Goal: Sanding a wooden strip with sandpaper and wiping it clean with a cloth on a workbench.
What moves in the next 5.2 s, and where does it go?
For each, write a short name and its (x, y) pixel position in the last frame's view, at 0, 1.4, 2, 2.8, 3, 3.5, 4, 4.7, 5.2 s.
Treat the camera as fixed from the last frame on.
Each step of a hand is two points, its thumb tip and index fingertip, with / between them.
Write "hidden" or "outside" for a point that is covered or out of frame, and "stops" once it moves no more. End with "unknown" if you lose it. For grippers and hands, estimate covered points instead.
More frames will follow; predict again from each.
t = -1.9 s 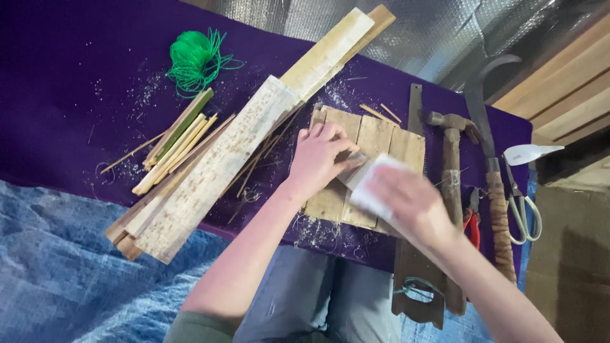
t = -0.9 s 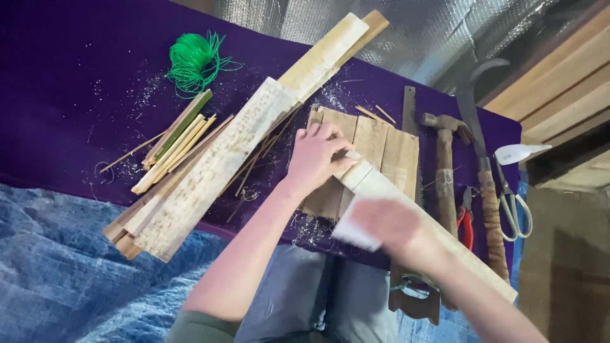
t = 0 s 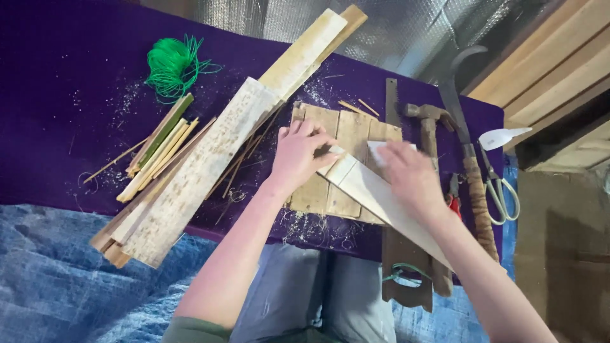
large scissors with pale loop handles: (494, 178) (423, 204) (396, 168) (395, 156) (395, 155) (405, 152) (508, 168) (488, 182) (488, 179)
right hand: (388, 166)/(378, 151) (427, 224)/(435, 197) (405, 184)/(407, 164) (409, 169)/(406, 149) (408, 167)/(406, 148) (413, 164)/(411, 139) (496, 181)/(514, 190) (492, 195)/(494, 189) (488, 189)/(497, 181)

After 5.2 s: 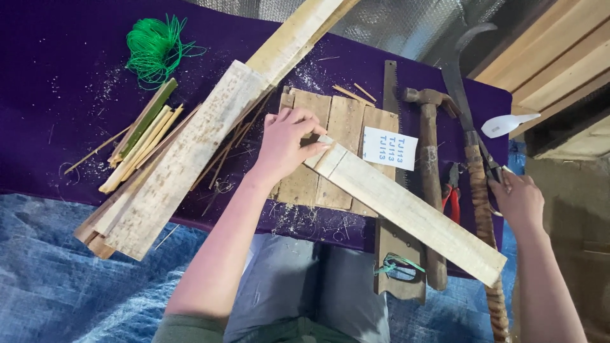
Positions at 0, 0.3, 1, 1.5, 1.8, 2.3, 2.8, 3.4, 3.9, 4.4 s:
brown sandpaper piece with white printed back: (390, 149) (390, 149) (383, 139) (360, 165) (348, 182) (361, 159) (329, 209) (328, 217) (373, 165) (349, 177)
right hand: (493, 181)/(504, 172) (426, 173)/(436, 148) (393, 160)/(379, 138) (365, 169)/(350, 166) (358, 188)/(337, 180) (360, 165)/(345, 151) (343, 217)/(320, 207) (342, 231)/(318, 215) (383, 169)/(362, 154) (367, 189)/(348, 175)

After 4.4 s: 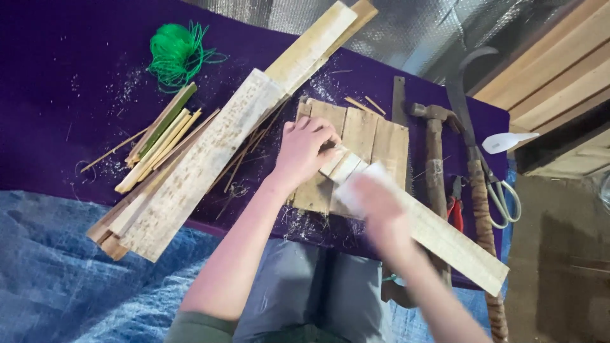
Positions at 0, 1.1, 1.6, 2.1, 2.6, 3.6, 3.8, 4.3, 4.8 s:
pale wooden strip with grooves near one end: (417, 221) (412, 204) (405, 202) (406, 202) (386, 185) (388, 181) (392, 183) (389, 181) (391, 187)
brown sandpaper piece with white printed back: (361, 189) (371, 195) (398, 190) (348, 202) (402, 193) (353, 197) (375, 180) (374, 184) (375, 186)
left hand: (336, 155)/(333, 147) (329, 213)/(329, 172) (326, 213)/(331, 170) (324, 213)/(330, 170) (308, 207)/(305, 163) (303, 205)/(312, 173) (313, 207)/(312, 184) (308, 188)/(307, 169) (303, 165)/(304, 153)
right hand: (379, 201)/(361, 187) (375, 212)/(361, 198) (394, 197)/(383, 179) (352, 215)/(338, 204) (397, 196)/(388, 178) (348, 217)/(336, 220) (366, 196)/(355, 194) (361, 200)/(352, 192) (363, 201)/(357, 187)

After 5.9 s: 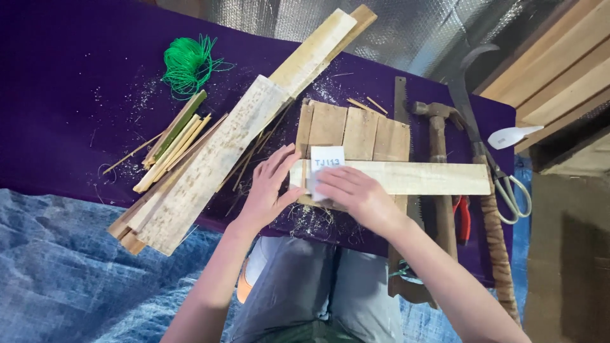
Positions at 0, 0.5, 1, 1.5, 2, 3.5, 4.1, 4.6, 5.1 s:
brown sandpaper piece with white printed back: (327, 171) (362, 177) (421, 174) (436, 171) (434, 166) (377, 161) (385, 185) (398, 172) (458, 170)
left hand: (307, 190)/(301, 153) (314, 203)/(303, 156) (311, 202)/(302, 156) (312, 203)/(302, 155) (312, 202)/(303, 155) (309, 202)/(301, 156) stops
right hand: (321, 199)/(314, 190) (376, 193)/(359, 184) (426, 185)/(414, 169) (430, 187)/(422, 174) (428, 184)/(420, 169) (379, 174)/(376, 162) (394, 205)/(378, 193) (402, 196)/(389, 184) (440, 182)/(444, 166)

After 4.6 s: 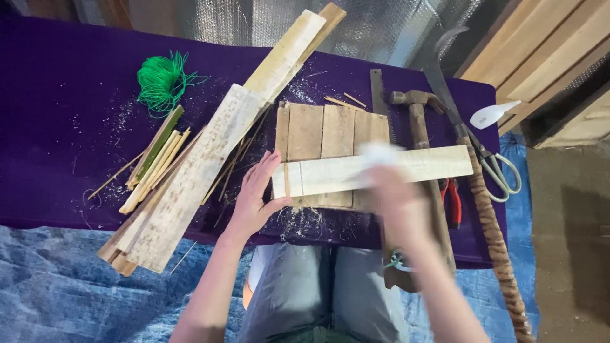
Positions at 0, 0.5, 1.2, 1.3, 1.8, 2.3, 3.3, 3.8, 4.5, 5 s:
pale wooden strip with grooves near one end: (371, 171) (371, 170) (373, 169) (370, 169) (373, 170) (374, 170) (361, 169) (319, 162) (302, 187) (302, 177)
brown sandpaper piece with white printed back: (379, 163) (441, 153) (427, 154) (391, 156) (434, 158) (434, 155) (422, 165) (402, 230) (424, 240) (433, 210)
left hand: (296, 202)/(281, 157) (294, 206)/(282, 158) (293, 202)/(281, 157) (292, 201)/(281, 156) (293, 202)/(281, 157) (294, 203)/(282, 158) (294, 199)/(261, 145) (390, 236)/(342, 198) (277, 208)/(282, 182) (290, 178)/(295, 157)
right hand: (387, 186)/(372, 175) (425, 168)/(427, 152) (417, 169)/(416, 154) (379, 177)/(376, 160) (424, 178)/(423, 158) (428, 168)/(425, 148) (417, 171)/(418, 150) (408, 229)/(395, 218) (441, 240)/(428, 232) (436, 221)/(437, 212)

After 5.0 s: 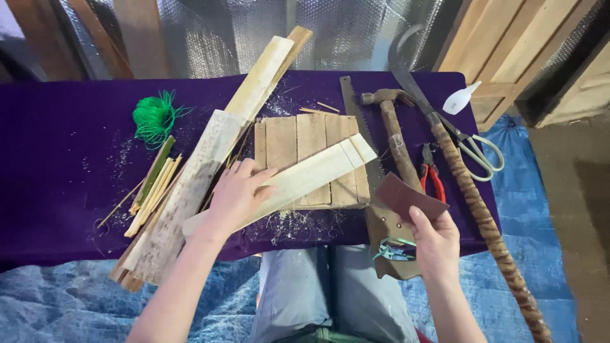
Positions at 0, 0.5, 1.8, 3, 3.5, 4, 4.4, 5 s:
brown sandpaper piece with white printed back: (410, 200) (365, 139) (347, 143) (351, 145) (390, 156) (361, 156) (368, 162) (379, 147)
left hand: (272, 189)/(275, 169) (329, 187)/(314, 160) (326, 186)/(311, 159) (327, 183)/(311, 158) (327, 185)/(314, 160) stops
right hand: (414, 210)/(415, 202) (365, 145)/(373, 138) (347, 153)/(359, 159) (349, 155)/(363, 164) (382, 167)/(387, 168) (358, 165)/(369, 171) (362, 173)/(370, 171) (392, 158)/(370, 148)

